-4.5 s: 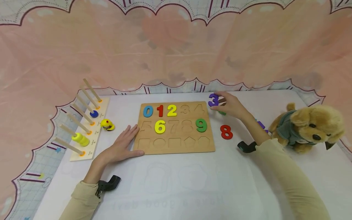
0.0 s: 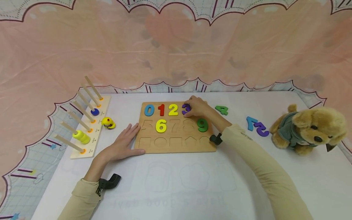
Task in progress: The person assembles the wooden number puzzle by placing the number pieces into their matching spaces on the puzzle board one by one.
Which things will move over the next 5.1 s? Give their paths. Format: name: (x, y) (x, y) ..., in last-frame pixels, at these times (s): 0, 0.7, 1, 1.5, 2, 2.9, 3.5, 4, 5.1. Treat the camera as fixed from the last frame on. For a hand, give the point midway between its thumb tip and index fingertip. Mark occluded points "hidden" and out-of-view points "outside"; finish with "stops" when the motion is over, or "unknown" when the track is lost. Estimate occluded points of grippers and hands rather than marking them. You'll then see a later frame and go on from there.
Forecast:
green wooden number 4: (222, 110) (222, 110) (222, 110) (222, 110) (222, 110) (222, 109) (222, 109) (223, 100) (206, 105)
right hand: (180, 110) (187, 100) (200, 93) (211, 93) (215, 106) (216, 110) (216, 110) (217, 102) (200, 107)

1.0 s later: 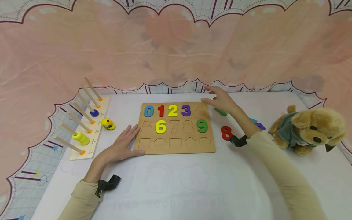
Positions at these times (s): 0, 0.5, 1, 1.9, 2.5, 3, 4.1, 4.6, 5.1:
green wooden number 4: (222, 112) (222, 112) (222, 112) (221, 109) (221, 109) (223, 101) (205, 105) stops
right hand: (199, 94) (211, 94) (214, 106) (215, 110) (216, 111) (216, 103) (199, 107) stops

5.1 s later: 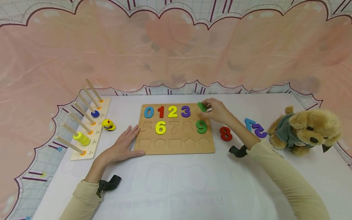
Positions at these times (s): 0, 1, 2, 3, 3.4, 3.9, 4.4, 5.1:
right hand: (197, 109) (197, 102) (196, 107) (194, 111) (194, 112) (194, 113) (195, 112) (219, 115)

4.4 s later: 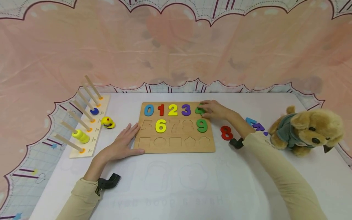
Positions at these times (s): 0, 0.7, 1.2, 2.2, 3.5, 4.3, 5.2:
purple wooden number 5: (259, 128) (259, 128) (259, 128) (259, 128) (259, 128) (257, 126) (249, 125)
right hand: (195, 111) (220, 114) (231, 114) (241, 114) (245, 121) (248, 121) (244, 123)

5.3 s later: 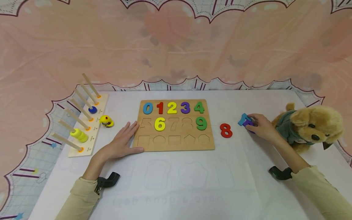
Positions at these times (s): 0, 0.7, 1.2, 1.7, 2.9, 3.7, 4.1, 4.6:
purple wooden number 5: (249, 123) (248, 123) (248, 122) (245, 116) (153, 111) (151, 112) (150, 110) (150, 109)
right hand: (243, 121) (245, 124) (244, 124) (238, 118) (148, 115) (144, 112) stops

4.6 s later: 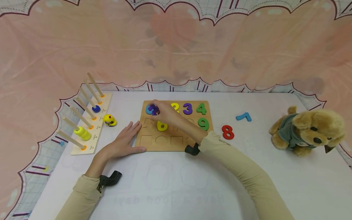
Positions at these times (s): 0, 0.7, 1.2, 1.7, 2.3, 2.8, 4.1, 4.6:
purple wooden number 5: (153, 109) (155, 107) (155, 106) (153, 109) (151, 114) (150, 118) (148, 124) (148, 124)
right hand: (146, 112) (148, 108) (148, 106) (147, 109) (145, 116) (145, 119) (141, 125) (142, 125)

